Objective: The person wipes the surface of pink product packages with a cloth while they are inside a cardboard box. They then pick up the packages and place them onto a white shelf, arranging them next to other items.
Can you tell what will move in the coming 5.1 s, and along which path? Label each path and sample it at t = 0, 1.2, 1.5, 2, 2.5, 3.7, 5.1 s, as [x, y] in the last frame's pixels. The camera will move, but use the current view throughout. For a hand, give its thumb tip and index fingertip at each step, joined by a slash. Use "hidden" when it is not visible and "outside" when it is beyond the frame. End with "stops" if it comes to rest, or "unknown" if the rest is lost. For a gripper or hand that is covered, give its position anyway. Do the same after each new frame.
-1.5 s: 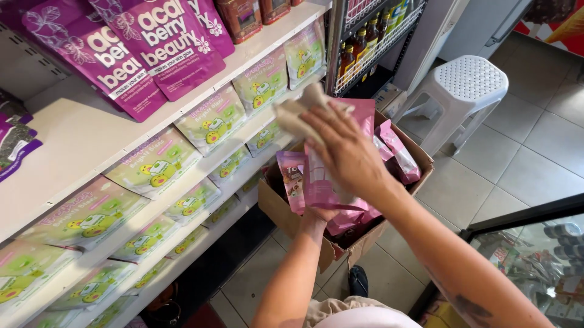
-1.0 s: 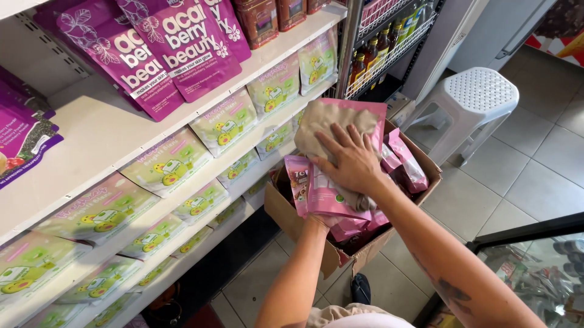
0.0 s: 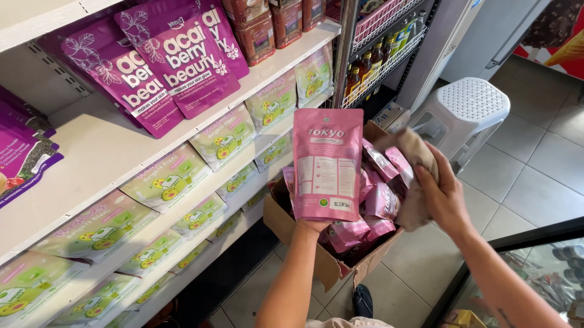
beige cloth: [413, 173] [384, 185] [385, 204] [380, 200] [389, 147] [410, 209] [408, 241]
pink Tokyo coffee pouch: [328, 165] [340, 177] [361, 167] [348, 175] [352, 177] [331, 173] [368, 186]
left hand: [295, 179]/[323, 169] [335, 169]/[337, 164] [370, 174]/[340, 160] [317, 178]/[345, 180] [323, 178]/[350, 184] [301, 175]/[326, 175] [349, 188]/[335, 173]
right hand: [419, 168]/[423, 144] [380, 169]/[378, 158] [381, 170]/[368, 170] [378, 173]/[369, 168] [394, 128]/[389, 124] [407, 209]/[403, 183] [383, 199]/[375, 183]

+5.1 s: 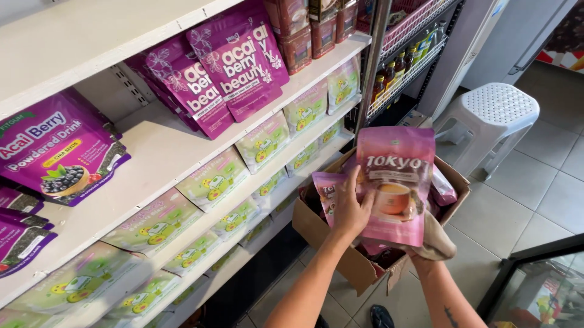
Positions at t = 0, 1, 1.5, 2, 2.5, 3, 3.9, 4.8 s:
beige cloth: [436, 239] [403, 156] [415, 165] [383, 194] [442, 196] [398, 152] [451, 222] [410, 188]
pink Tokyo coffee pouch: [394, 186] [387, 188] [396, 190] [378, 177] [367, 175] [389, 185] [412, 172] [405, 188]
left hand: [375, 188]/[361, 174] [366, 194]/[396, 192] [374, 192]/[403, 189] [359, 191]/[385, 184] [347, 185]/[367, 178] [361, 186]/[387, 180] [389, 172]/[362, 167] [380, 185]/[383, 197]
right hand: [410, 198]/[400, 184] [396, 149]/[397, 138] [387, 158]/[393, 139] [379, 229]/[370, 204] [441, 203]/[433, 173] [383, 148]/[384, 135] [439, 183]/[415, 181] [390, 178]/[386, 162]

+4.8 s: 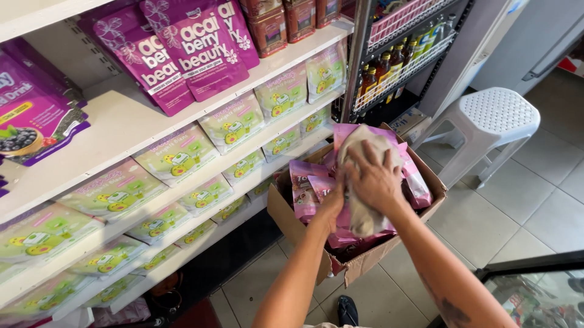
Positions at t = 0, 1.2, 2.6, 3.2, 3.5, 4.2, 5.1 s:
beige cloth: [365, 178] [375, 161] [329, 158] [408, 169] [353, 171] [357, 223] [371, 169]
pink Tokyo coffee pouch: [367, 178] [373, 174] [333, 182] [335, 184] [351, 186] [352, 186] [354, 197]
left hand: [340, 172]/[347, 185] [343, 171]/[367, 179] [309, 175]/[328, 180] [304, 175]/[325, 179] [324, 177]/[339, 184] [327, 173]/[347, 183] [328, 182]/[339, 191]
right hand: [345, 166]/[348, 149] [346, 168]/[351, 150] [307, 169]/[317, 152] [433, 141]/[407, 139] [343, 166]/[352, 144] [356, 252]/[359, 226] [356, 154]/[370, 151]

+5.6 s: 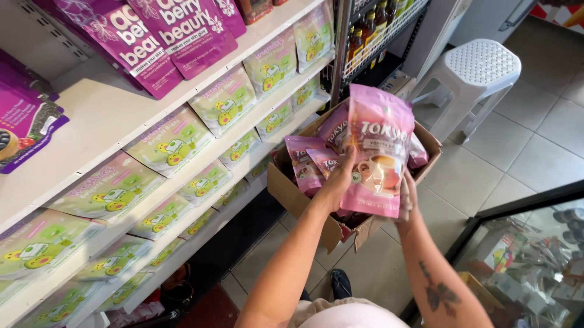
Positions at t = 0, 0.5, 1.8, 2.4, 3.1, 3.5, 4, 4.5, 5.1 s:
beige cloth: [404, 199] [355, 170] [317, 197] [108, 164] outside outside outside outside outside
pink Tokyo coffee pouch: [378, 151] [346, 146] [268, 177] outside outside outside outside outside outside
left hand: [350, 149]/[352, 146] [334, 161]/[344, 153] [251, 199]/[222, 175] outside outside outside outside outside outside
right hand: [402, 161]/[384, 157] [355, 164]/[355, 153] [296, 178]/[291, 154] [77, 149]/[84, 121] outside outside outside outside outside

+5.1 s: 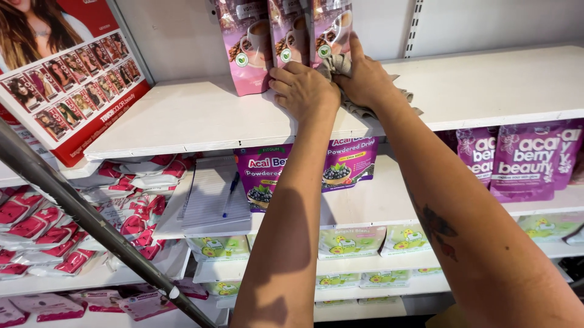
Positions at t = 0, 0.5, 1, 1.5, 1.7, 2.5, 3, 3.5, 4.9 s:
beige cloth: [351, 80] [375, 98] [511, 117] outside outside outside outside outside outside
pink Tokyo coffee pouch: [331, 27] [334, 49] [334, 49] hidden hidden hidden hidden hidden hidden
left hand: [326, 83]/[282, 67] [334, 86]/[294, 60] [409, 109]/[376, 79] outside outside outside outside outside outside
right hand: [336, 80]/[358, 34] [357, 100]/[381, 97] [511, 128]/[526, 111] outside outside outside outside outside outside

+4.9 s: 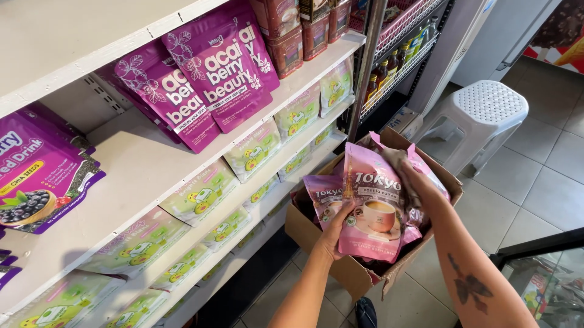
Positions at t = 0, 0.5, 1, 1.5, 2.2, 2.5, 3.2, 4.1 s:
beige cloth: [403, 178] [421, 176] [349, 187] [380, 215] [370, 167] [376, 164] [381, 223] [408, 167]
pink Tokyo coffee pouch: [372, 202] [372, 204] [369, 197] [359, 185] [377, 194] [373, 192] [356, 182] [377, 188]
left hand: [352, 203]/[369, 203] [337, 195]/[365, 201] [340, 204]/[361, 199] [330, 187]/[355, 182] [345, 191]/[372, 189] [346, 195]/[366, 193] [343, 190]/[363, 183] [347, 193]/[375, 193]
right hand: [402, 164]/[400, 174] [434, 168]/[413, 164] [338, 211]/[337, 193] [393, 253]/[380, 224] [337, 185]/[336, 165] [357, 161]/[362, 145] [388, 246]/[383, 218] [400, 145]/[406, 142]

